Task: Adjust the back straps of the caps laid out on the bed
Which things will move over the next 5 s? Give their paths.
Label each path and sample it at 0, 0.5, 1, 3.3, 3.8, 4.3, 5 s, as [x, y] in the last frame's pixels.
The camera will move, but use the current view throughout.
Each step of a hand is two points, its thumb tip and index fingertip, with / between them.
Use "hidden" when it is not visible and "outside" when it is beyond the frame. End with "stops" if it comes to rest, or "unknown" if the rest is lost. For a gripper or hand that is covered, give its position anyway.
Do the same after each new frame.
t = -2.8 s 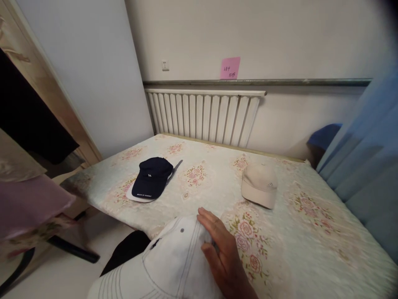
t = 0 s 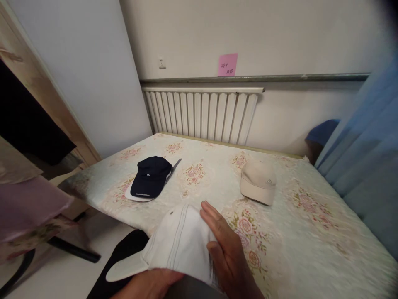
white cap with small dark logo: [177, 246] [184, 243] [185, 247] hidden [189, 218] [212, 194] [214, 162]
right hand: [207, 243]/[202, 214] [202, 249]/[202, 214] [202, 270]/[199, 223] unknown

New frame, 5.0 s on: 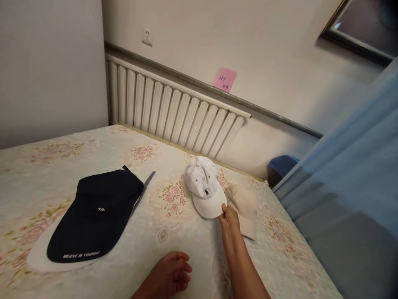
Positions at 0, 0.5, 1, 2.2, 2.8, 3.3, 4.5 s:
white cap with small dark logo: [205, 187] [209, 186] [215, 191] hidden [213, 198] [212, 198] [211, 202]
left hand: [186, 264]/[187, 261] [184, 264]/[186, 262] [185, 265]/[186, 262] [186, 263]/[187, 262] [186, 264]/[186, 263] [185, 265]/[186, 263] [174, 268]/[177, 261]
right hand: [221, 203]/[221, 199] [228, 198]/[225, 197] [227, 204]/[226, 202] unknown

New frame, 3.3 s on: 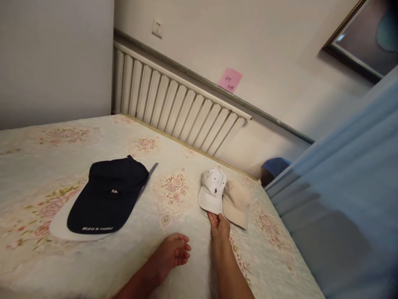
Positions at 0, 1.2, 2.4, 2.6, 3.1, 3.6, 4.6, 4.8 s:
left hand: [188, 242]/[187, 242] [178, 245]/[179, 240] [175, 240]/[174, 238] [174, 241]/[174, 237] [175, 241]/[174, 238] [179, 247]/[173, 246] [178, 242]/[172, 243] [178, 243]/[172, 243]
right hand: [217, 212]/[219, 210] [211, 229]/[214, 224] [204, 237]/[204, 232] stops

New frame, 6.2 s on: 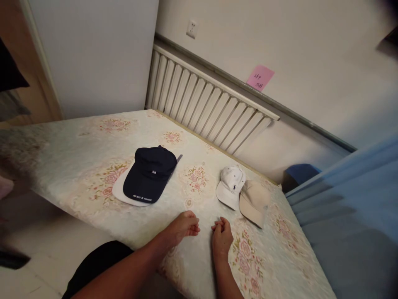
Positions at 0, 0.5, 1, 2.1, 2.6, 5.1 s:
navy cap with white lettering: [150, 174] [150, 174] [150, 174] [150, 174] [150, 174] [182, 166]
left hand: [201, 221]/[196, 220] [201, 221]/[196, 220] [199, 220]/[194, 220] [191, 219]/[189, 219] [191, 219]/[189, 219] unknown
right hand: [220, 223]/[220, 218] [221, 223]/[220, 218] [221, 223]/[220, 219] [220, 225]/[219, 219] [219, 224]/[219, 219] [185, 186]/[185, 179]

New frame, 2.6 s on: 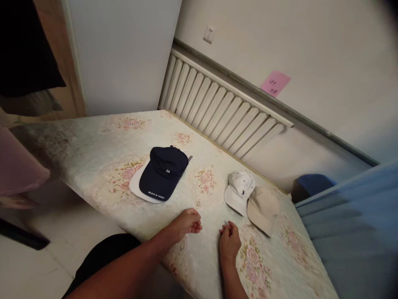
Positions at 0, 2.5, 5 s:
navy cap with white lettering: [164, 173] [194, 166] [220, 229]
right hand: [228, 228]/[228, 222] [196, 187]/[197, 180] [223, 267]/[224, 267]

